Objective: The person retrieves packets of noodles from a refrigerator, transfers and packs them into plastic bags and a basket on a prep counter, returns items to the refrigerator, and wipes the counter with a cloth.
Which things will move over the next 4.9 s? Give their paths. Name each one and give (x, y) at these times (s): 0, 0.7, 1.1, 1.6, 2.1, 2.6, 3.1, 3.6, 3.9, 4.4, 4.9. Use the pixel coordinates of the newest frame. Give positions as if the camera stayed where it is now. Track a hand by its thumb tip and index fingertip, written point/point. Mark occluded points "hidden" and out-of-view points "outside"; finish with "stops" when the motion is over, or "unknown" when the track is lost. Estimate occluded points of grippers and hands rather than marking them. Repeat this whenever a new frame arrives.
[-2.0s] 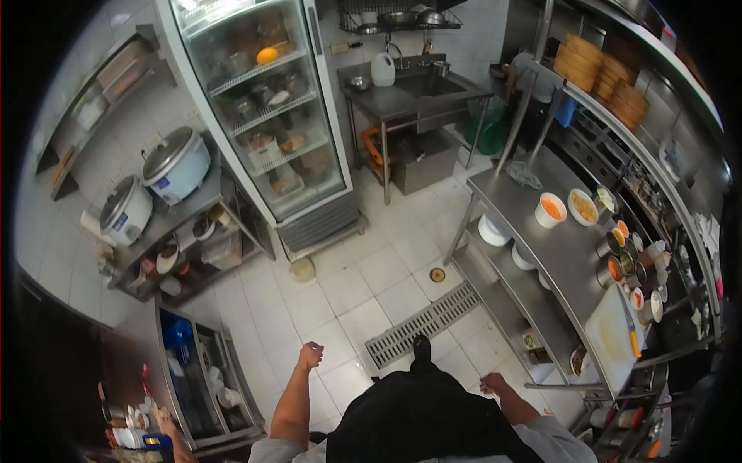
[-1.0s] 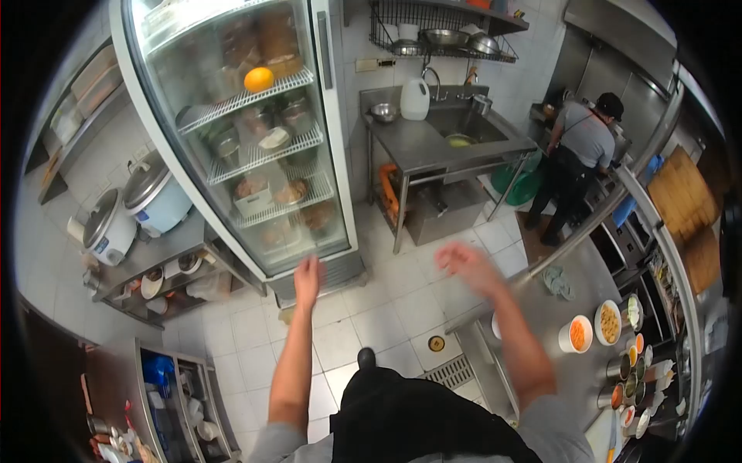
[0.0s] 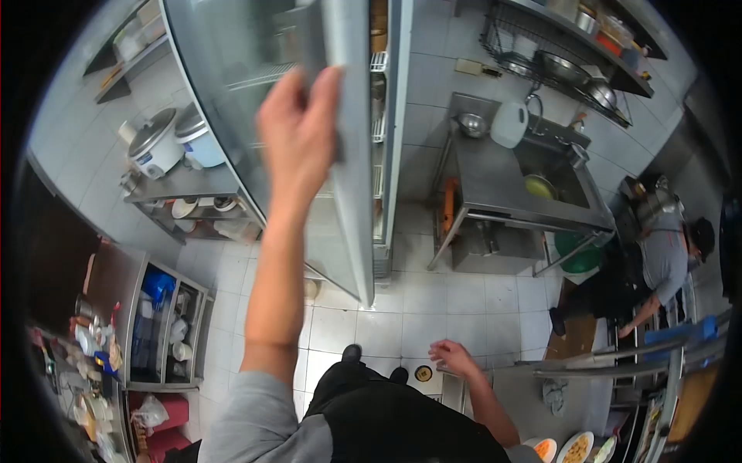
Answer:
glass refrigerator door: (290, 139) (154, 197) (167, 187) (190, 183) (197, 158) stops
metal bowl of raw meat: (295, 157) (295, 157) (298, 163) (313, 153) (352, 155) (363, 155) stops
left hand: (331, 70)/(315, 106) (80, 284)/(73, 285) (81, 288)/(78, 288) (101, 296)/(101, 290) (303, 276)/(296, 270) (332, 195)/(322, 182) (330, 253)/(324, 245) (353, 306)/(353, 308) (355, 311)/(354, 314) (355, 318)/(355, 321) (300, 208)/(283, 194)
right hand: (436, 349)/(431, 347) (316, 149)/(321, 152) (330, 141)/(335, 142) (339, 136)/(340, 134) (370, 166)/(370, 166) (371, 159)/(375, 158) (335, 148)/(338, 142) (331, 117)/(327, 113) (317, 111)/(315, 106) (368, 135)/(369, 132) (366, 133)/(367, 131)

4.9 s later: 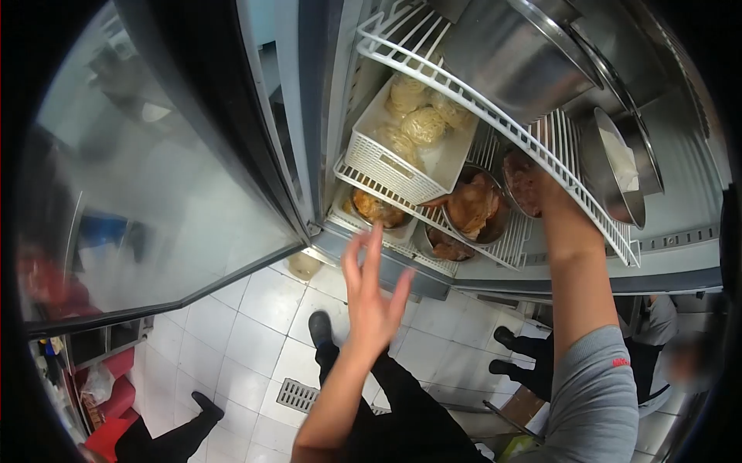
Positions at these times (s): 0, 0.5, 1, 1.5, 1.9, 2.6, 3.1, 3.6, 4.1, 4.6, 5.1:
white plastic basket: (412, 139) (411, 145) (402, 160) (400, 172) (383, 205) (308, 323) (257, 358) (256, 310) (409, 419) (539, 405) (551, 401)
large clear bag of noodle packets: hidden hidden hidden hidden hidden (471, 156) (482, 277) (427, 425) outside outside outside
left hand: (406, 272)/(380, 228) (416, 198)/(389, 169) (412, 230)/(380, 203) (391, 200)/(323, 197) (347, 272)/(311, 237) (255, 412)/(232, 378) (189, 423)/(179, 381) (159, 324)/(172, 281) (278, 416)/(346, 379) (502, 438)/(508, 381) (515, 431)/(508, 384)
right hand: (531, 133)/(528, 127) (526, 150)/(523, 143) (528, 153)/(524, 146) (519, 134)/(512, 126) (551, 138)/(542, 129) (525, 159)/(509, 146) (509, 328)/(491, 296) outside/(430, 440) outside outside outside

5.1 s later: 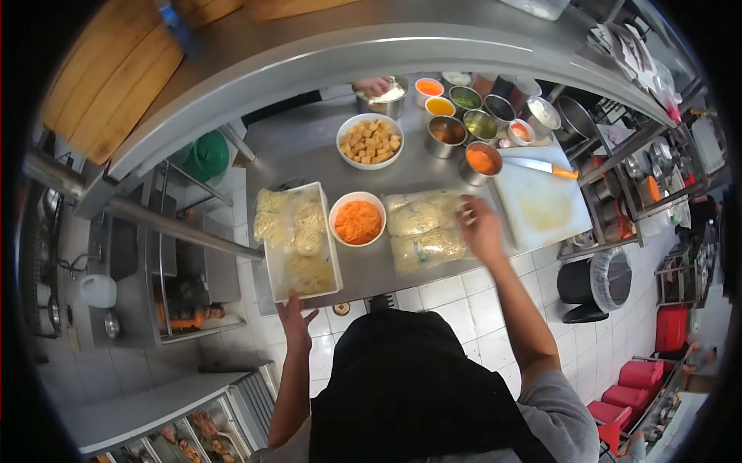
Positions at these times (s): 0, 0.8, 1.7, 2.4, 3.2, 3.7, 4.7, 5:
large clear bag of noodle packets: (429, 231) (479, 221) (474, 222) (453, 220) (450, 230) (454, 228) (429, 227) (424, 227)
white tub of chopped carrots: (357, 220) (391, 208) hidden hidden hidden hidden hidden hidden
left hand: (293, 294)/(284, 291) (356, 328)/(341, 320) (450, 242)/(450, 227) (445, 262)/(438, 255) (453, 284)/(458, 265) (462, 262)/(472, 251) (473, 271)/(465, 258) (463, 248)/(460, 244)
right hand: (459, 220)/(463, 200) (450, 226)/(446, 217) (643, 40)/(636, 30) (470, 249)/(473, 240) (497, 287)/(499, 286) (491, 226)/(488, 222) (495, 228)/(497, 227) (479, 239)/(478, 244)

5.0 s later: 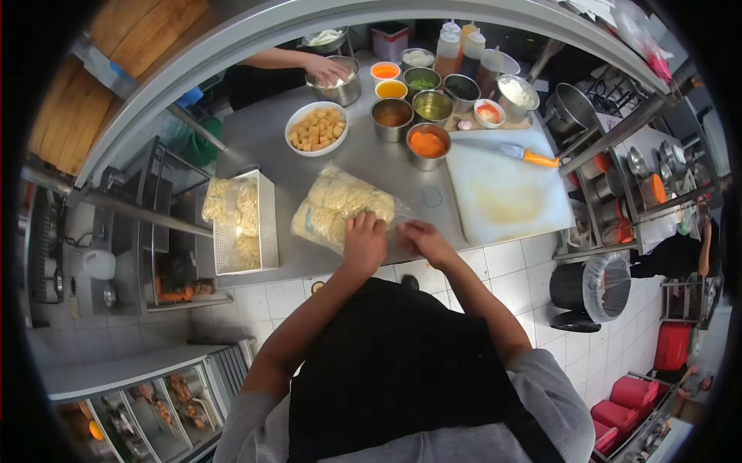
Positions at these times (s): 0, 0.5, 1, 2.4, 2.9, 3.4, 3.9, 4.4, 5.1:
large clear bag of noodle packets: (345, 212) (347, 209) (347, 212) (341, 208) (332, 209) (324, 214) (298, 219) stops
pair of noodle packets: hidden hidden hidden hidden (383, 203) (419, 215) (478, 213) (427, 225) (210, 253)
small clear noodle packet: (246, 251) (246, 251) (246, 251) (246, 251) (246, 251) (246, 251) (246, 252) (206, 228) (243, 206)
left hand: (385, 235)/(380, 231) (381, 240)/(374, 221) (367, 224)/(362, 222) (366, 253)/(336, 209) (361, 245)/(334, 209) (353, 249)/(329, 214) (247, 262)/(239, 234) (190, 219)/(195, 214) (174, 228)/(183, 224)
right hand: (403, 227)/(404, 233) (396, 216)/(397, 215) (388, 228)/(389, 220) (362, 216)/(370, 178) (384, 228)/(388, 193) (427, 232)/(422, 203) (494, 227)/(486, 214) (437, 252)/(433, 215) (222, 268)/(204, 233)

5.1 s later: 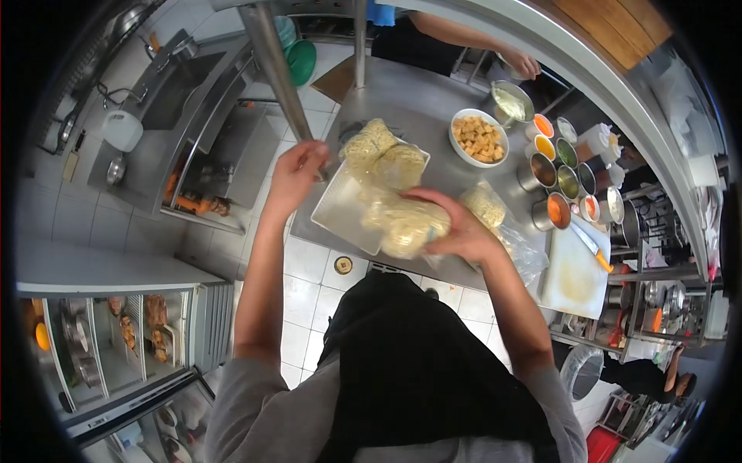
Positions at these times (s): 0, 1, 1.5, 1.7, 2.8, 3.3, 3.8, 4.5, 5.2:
large clear bag of noodle packets: (496, 226) (496, 226) (483, 234) (484, 231) (485, 220) (477, 229) stops
pair of noodle packets: (406, 223) (361, 213) (361, 213) (361, 213) (361, 213) (361, 213) (361, 213) hidden hidden
bunch of noodle packets: hidden hidden hidden (490, 251) (531, 271) (507, 279) (554, 292) (347, 217) hidden
left hand: (323, 149)/(326, 148) (369, 218)/(359, 205) (480, 267)/(497, 240) (486, 263)/(509, 228) (482, 264)/(497, 216) (498, 298)/(499, 263) (480, 267)/(484, 254) (332, 207)/(314, 178) (506, 329)/(530, 312)
right hand: (425, 253)/(406, 194) (489, 223)/(488, 209) (515, 268)/(520, 248) (496, 271)/(504, 231) (545, 281)/(537, 260) (512, 289)/(503, 272) (563, 309)/(559, 283) (375, 214)/(351, 215) (445, 340)/(452, 333)

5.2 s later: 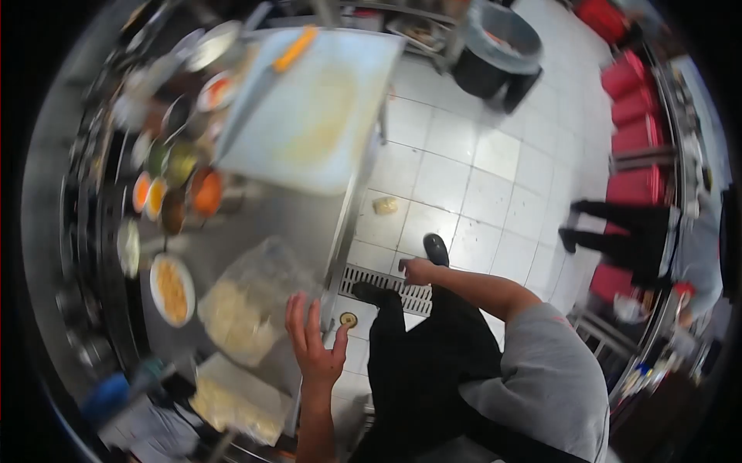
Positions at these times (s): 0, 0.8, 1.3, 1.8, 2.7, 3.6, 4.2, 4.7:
single noodle packet with blue print: (386, 206) (430, 236) (468, 263) (433, 239) (202, 413) (256, 433) (243, 426) (243, 426)

